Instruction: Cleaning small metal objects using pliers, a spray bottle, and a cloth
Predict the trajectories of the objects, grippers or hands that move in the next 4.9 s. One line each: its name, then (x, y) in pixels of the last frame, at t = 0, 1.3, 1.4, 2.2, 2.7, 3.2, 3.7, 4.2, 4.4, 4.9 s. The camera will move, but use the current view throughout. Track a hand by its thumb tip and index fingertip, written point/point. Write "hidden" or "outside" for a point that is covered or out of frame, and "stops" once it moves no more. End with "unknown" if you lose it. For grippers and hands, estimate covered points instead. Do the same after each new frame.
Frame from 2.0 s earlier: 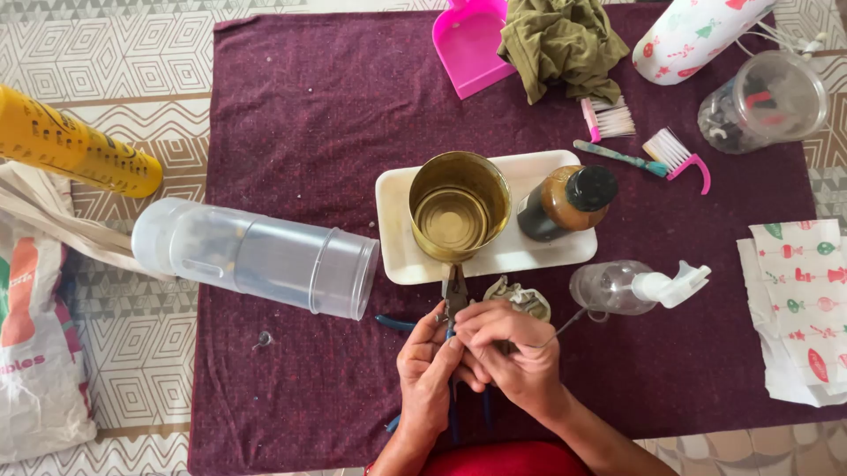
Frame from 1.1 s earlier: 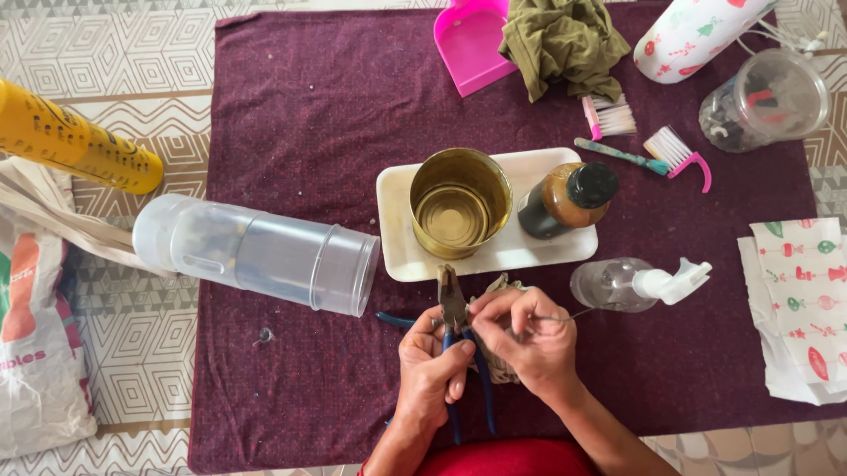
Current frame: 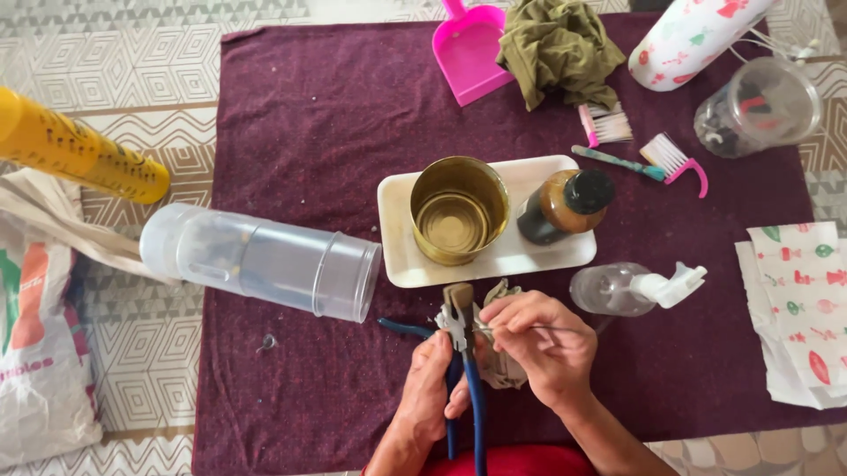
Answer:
blue-handled combination pliers: (464, 357) (467, 345) (465, 344) (465, 354) (467, 355) (489, 347) (471, 344) (476, 345) (477, 349) (478, 358)
thin metal wire: (543, 329) (513, 363) (513, 362) (536, 367) (535, 361) (567, 375) (548, 371) (530, 368) (546, 362) (533, 361)
left hand: (447, 332)/(483, 352) (461, 344)/(473, 344) (464, 349)/(475, 349) (458, 358)/(454, 360) (459, 349)/(459, 347) (489, 359)/(462, 356) (468, 340)/(459, 331) (474, 347)/(456, 353) (485, 356)/(463, 354) (490, 365)/(467, 367)
right hand: (501, 332)/(511, 332) (461, 329)/(456, 318) (466, 324)/(460, 323) (475, 319)/(439, 321) (482, 320)/(445, 324) (491, 307)/(464, 327) (495, 318)/(447, 307) (454, 343)/(452, 313) (496, 315)/(461, 320) (498, 298)/(484, 300)

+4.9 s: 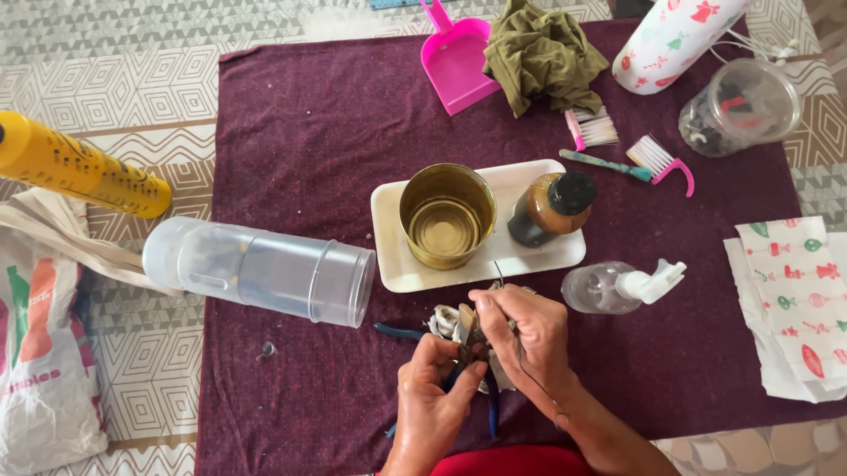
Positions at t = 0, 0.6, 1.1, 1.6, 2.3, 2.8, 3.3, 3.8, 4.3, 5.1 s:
blue-handled combination pliers: (470, 357) (466, 358) (472, 373) (475, 377) (475, 371) (473, 363) (462, 365) stops
thin metal wire: (520, 357) (516, 363) (569, 363) (574, 396) (551, 399) (532, 388) (569, 349) (549, 327) (550, 328) (586, 365)
left hand: (481, 364)/(460, 366) (478, 367)/(457, 368) (486, 383)/(457, 385) (486, 384)/(465, 384) (484, 379)/(458, 382) (477, 374)/(466, 332) (446, 332)/(460, 333) (453, 357)/(459, 338) (452, 356)/(462, 340) (449, 345)/(457, 350)
right hand: (484, 297)/(472, 300) (470, 318)/(463, 298) (511, 324)/(472, 322) (493, 334)/(473, 333) (494, 344)/(466, 313) (488, 342)/(485, 341) (483, 345)/(455, 326) (488, 361)/(491, 340) (489, 362)/(490, 343) (473, 370)/(487, 351)

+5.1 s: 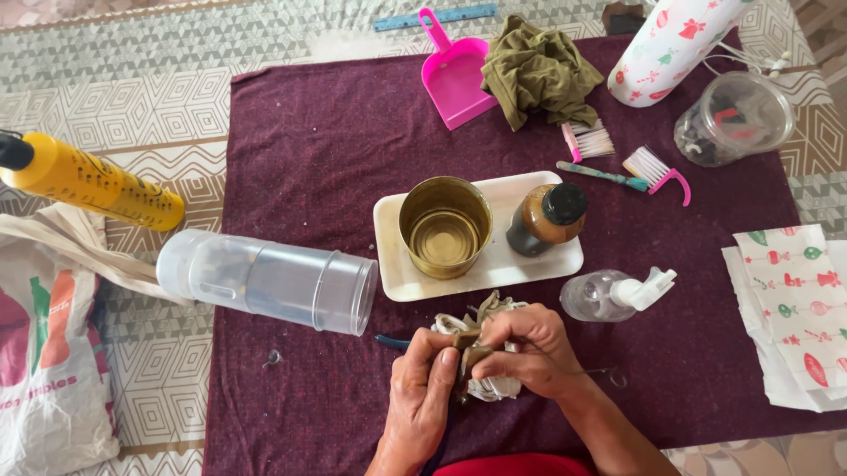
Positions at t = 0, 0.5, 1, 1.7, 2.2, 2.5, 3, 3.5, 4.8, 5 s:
blue-handled combination pliers: (463, 370) (462, 357) (468, 357) (471, 356) (485, 352) (484, 353) (481, 352) (475, 359) (442, 367) (458, 348)
thin metal wire: (582, 372) (534, 357) (556, 347) (555, 350) (557, 322) (557, 326) (558, 329) (551, 338) (488, 311) (489, 315)
left hand: (449, 351)/(457, 357) (454, 352)/(448, 321) (466, 380)/(456, 350) (476, 390)/(469, 340) (466, 417)/(452, 311) (467, 421)/(474, 323) (467, 419)/(477, 330) (484, 390)/(490, 373) (452, 390)/(437, 342) (471, 365)/(453, 316)
right hand: (472, 376)/(487, 357) (463, 353)/(463, 337) (493, 323)/(473, 310) (500, 325)/(481, 300) (525, 318)/(509, 284) (518, 325)/(504, 309) (509, 324)/(500, 301) (491, 329)/(476, 297) (484, 319)/(480, 291) (504, 331)/(484, 301)

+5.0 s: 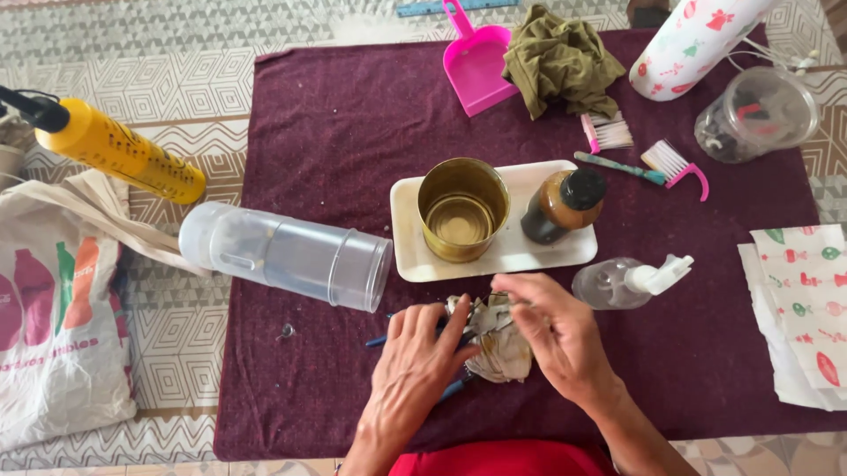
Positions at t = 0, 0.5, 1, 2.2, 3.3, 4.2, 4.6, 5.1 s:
tall translucent plastic container: (286, 255) (286, 255) (274, 273) (266, 288) (278, 284) (260, 282) (256, 273) (266, 266)
left hand: (481, 347)/(465, 298) (369, 336)/(407, 273) (317, 343)/(264, 295) (321, 378)/(318, 375) (335, 334)/(344, 338) (344, 342)/(353, 313) (336, 332)/(343, 304) (363, 322)/(355, 290)
right hand: (518, 310)/(498, 282) (478, 342)/(471, 313) (378, 354)/(359, 339) (308, 312)/(306, 314) (352, 284)/(336, 282) (254, 356)/(216, 360) (323, 327)/(287, 322) (322, 289)/(307, 301)

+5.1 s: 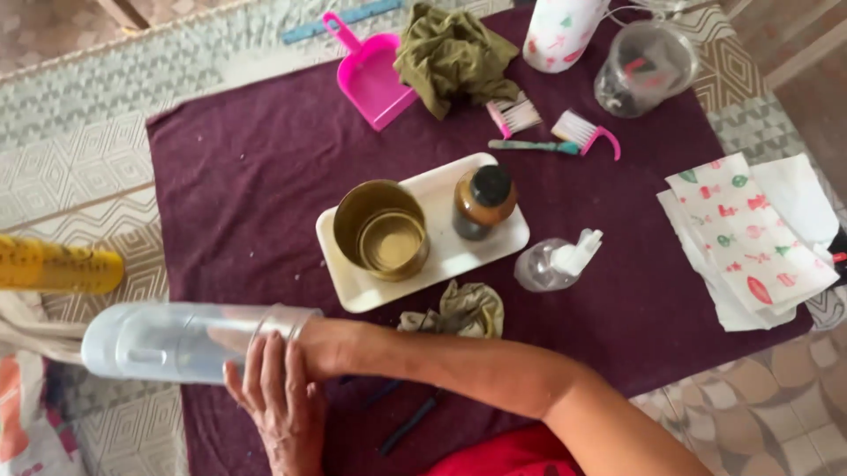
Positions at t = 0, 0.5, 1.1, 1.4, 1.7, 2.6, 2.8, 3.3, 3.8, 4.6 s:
tall translucent plastic container: (199, 342) (200, 344) (213, 338) (213, 337) (213, 338) (180, 345) stops
spring-loaded nippers with blue and yellow handles: hidden hidden hidden hidden (336, 363) (377, 356) (362, 349) (365, 352) (354, 349) (369, 333)
left hand: (307, 376)/(292, 345) (317, 364)/(285, 347) (318, 374)/(296, 338) (320, 375)/(294, 343) (300, 376)/(287, 340) (395, 396)/(340, 350) (385, 377)/(361, 326) (389, 396)/(360, 326) (377, 394)/(348, 327) (333, 333)/(350, 307)
right hand: (273, 343)/(258, 360) (290, 331)/(274, 327) (310, 330)/(302, 306) (325, 362)/(321, 335) (351, 401)/(342, 363) (409, 400)/(436, 384) (392, 402)/(420, 381) (402, 354)/(408, 327) (413, 322)/(405, 322) (528, 274)/(577, 221)

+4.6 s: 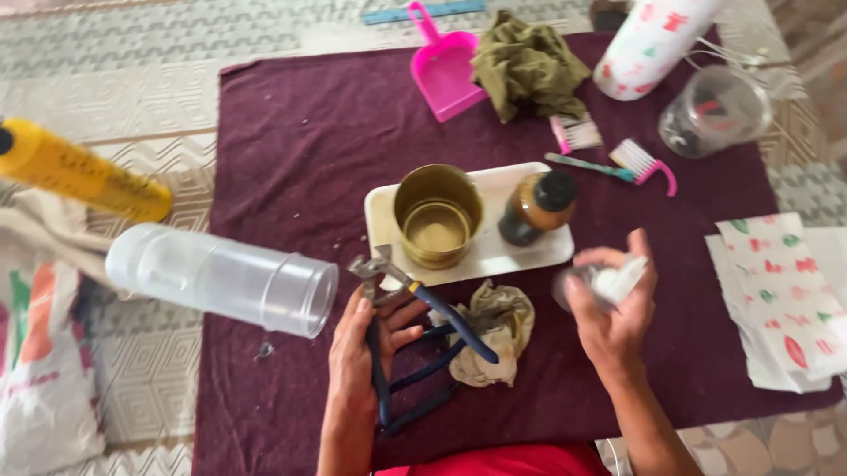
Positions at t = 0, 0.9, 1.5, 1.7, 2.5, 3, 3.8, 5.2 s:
spring-loaded nippers with blue and yellow handles: (404, 307) (389, 310) (400, 322) (403, 321) (404, 303) (406, 300) (397, 296) (421, 321)
clear spray bottle with white trigger: (598, 286) (507, 397) (465, 374) (462, 369) (457, 380) (475, 406) (512, 382) (504, 354)
left hand: (370, 299)/(388, 278) (361, 310)/(385, 287) (381, 334)/(395, 299) (382, 337)/(383, 295) (383, 356)/(386, 281) (384, 358)/(375, 277) (378, 321)/(382, 280) (423, 364)/(431, 330)
right hand: (574, 279)/(635, 236) (478, 355)/(461, 348) (436, 332)/(418, 321) (430, 325)/(417, 327) (419, 348)/(412, 342) (427, 385)/(417, 369) (479, 351)/(471, 344) (490, 379)/(482, 313)

